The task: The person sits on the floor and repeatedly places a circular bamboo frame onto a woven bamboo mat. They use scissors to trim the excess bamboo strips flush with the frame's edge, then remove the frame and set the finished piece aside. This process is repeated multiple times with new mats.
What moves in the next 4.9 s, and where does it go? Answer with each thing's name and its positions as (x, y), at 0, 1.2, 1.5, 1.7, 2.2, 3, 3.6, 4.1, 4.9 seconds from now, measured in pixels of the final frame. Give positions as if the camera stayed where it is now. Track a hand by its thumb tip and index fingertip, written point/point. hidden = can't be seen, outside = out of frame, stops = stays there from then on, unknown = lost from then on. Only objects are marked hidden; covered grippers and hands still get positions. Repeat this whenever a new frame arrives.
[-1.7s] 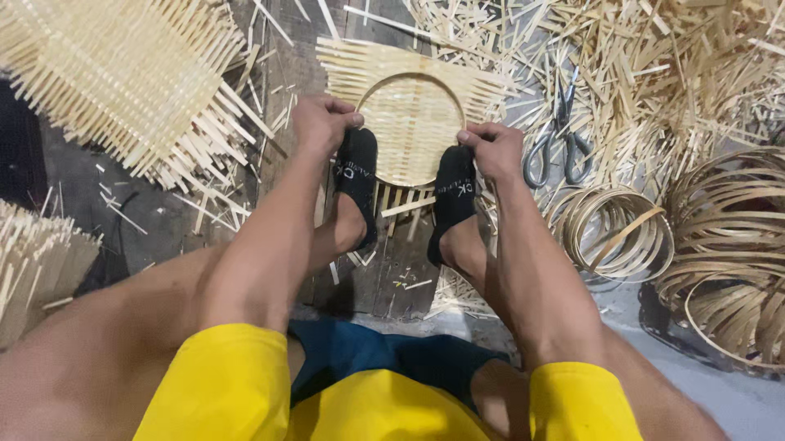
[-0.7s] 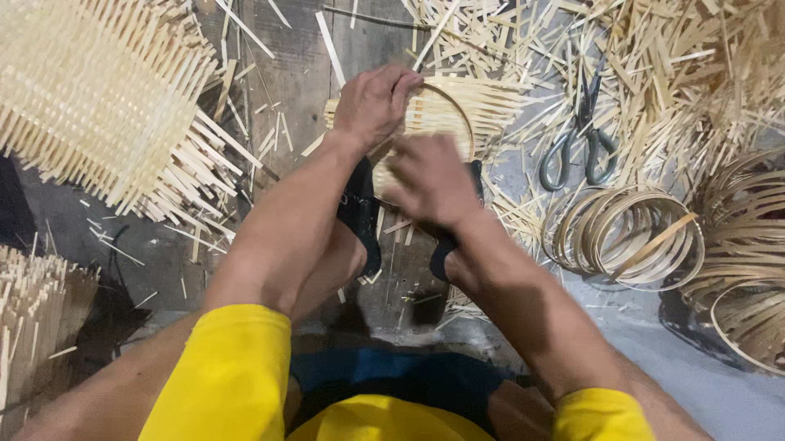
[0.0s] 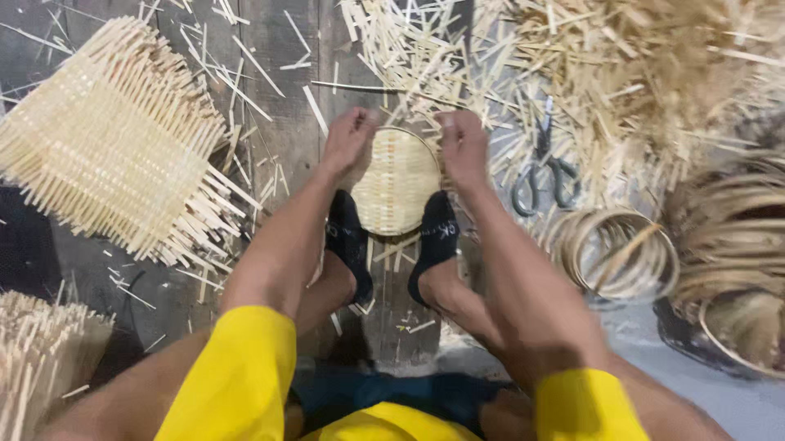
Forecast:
circular bamboo frame: (394, 181) (398, 193) (395, 196) (393, 190) (394, 183) (415, 181) (411, 184) (405, 193) (403, 186)
woven bamboo mat: (394, 181) (397, 195) (396, 198) (395, 192) (397, 185) (414, 182) (410, 185) (404, 191) (399, 186)
round wooden mold: hidden (399, 193) (398, 193) (396, 190) (397, 183) (417, 180) (413, 185) (406, 193) (403, 188)
large metal scissors: (543, 160) (532, 181) (548, 194) (568, 196) (494, 212) (489, 199) (468, 171) (465, 172) (461, 169)
left hand: (380, 116)/(377, 118) (422, 220)/(411, 162) (406, 234)/(426, 176) (420, 223)/(404, 163) (422, 213)/(404, 158) (444, 204)/(406, 151) (423, 220)/(427, 159) (399, 233)/(433, 172) (415, 222)/(424, 167)
right hand: (442, 112)/(437, 123) (533, 210)/(523, 199) (536, 231)/(520, 214) (532, 225)/(533, 221) (470, 233)/(482, 239) (493, 215)/(517, 205) (479, 185)/(502, 173) stops

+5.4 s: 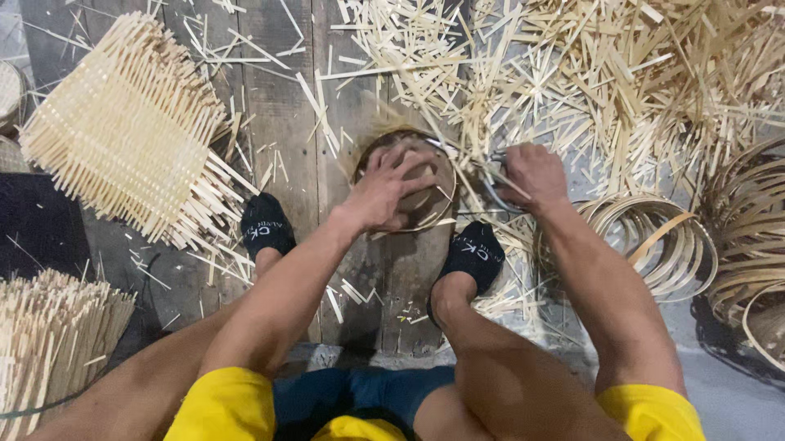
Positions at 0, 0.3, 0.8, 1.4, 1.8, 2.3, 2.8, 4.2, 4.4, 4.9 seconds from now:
circular bamboo frame: (406, 179) (412, 178) (402, 181) (403, 172) (403, 173) (403, 177) (412, 187) (423, 180) (424, 178) (434, 171)
round wooden mold: (406, 179) (412, 178) (403, 181) (404, 174) (404, 174) (403, 178) (412, 188) (424, 178) (426, 177) (437, 184)
large metal scissors: (487, 168) (471, 157) (475, 165) (484, 164) (485, 166) (507, 163) (562, 138) stops
left hand: (409, 221)/(438, 171) (430, 207)/(422, 148) (408, 222)/(434, 167) (434, 203)/(421, 144) (423, 214)/(430, 158) (408, 226)/(435, 172) (411, 139)/(402, 129) (395, 208)/(397, 204) (399, 209)/(401, 210) (424, 195)/(405, 165)
right hand: (497, 176)/(513, 159) (496, 173)/(515, 160) (496, 176)/(511, 169) (497, 174)/(517, 158) (499, 177)/(516, 168) (513, 172)/(525, 172) (490, 187)/(496, 178) (453, 214)/(449, 218) (450, 211)/(448, 221) (446, 195)/(438, 181)

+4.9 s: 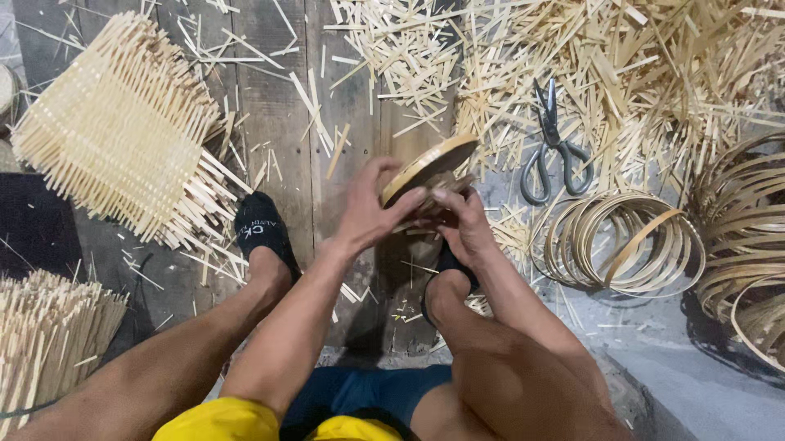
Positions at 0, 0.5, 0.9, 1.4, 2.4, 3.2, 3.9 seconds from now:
circular bamboo frame: (427, 170) (423, 161) (365, 196) hidden hidden hidden hidden
round wooden mold: (429, 183) (431, 174) (481, 186) (449, 176) (397, 146) hidden hidden
woven bamboo mat: (116, 135) (116, 135) (116, 135) (116, 135) (95, 99) (393, 153) (392, 158)
left hand: (417, 194)/(397, 164) (401, 153)/(409, 147) (325, 198)/(321, 207) (397, 154)/(394, 166) (207, 136)/(152, 104) (336, 156)/(311, 136) (383, 177)/(373, 124)
right hand: (438, 193)/(431, 180) (433, 198)/(426, 184) (514, 205)/(486, 176) (483, 173)/(453, 162) (451, 167)/(445, 175) (435, 172)/(443, 155) (433, 174)/(445, 157)

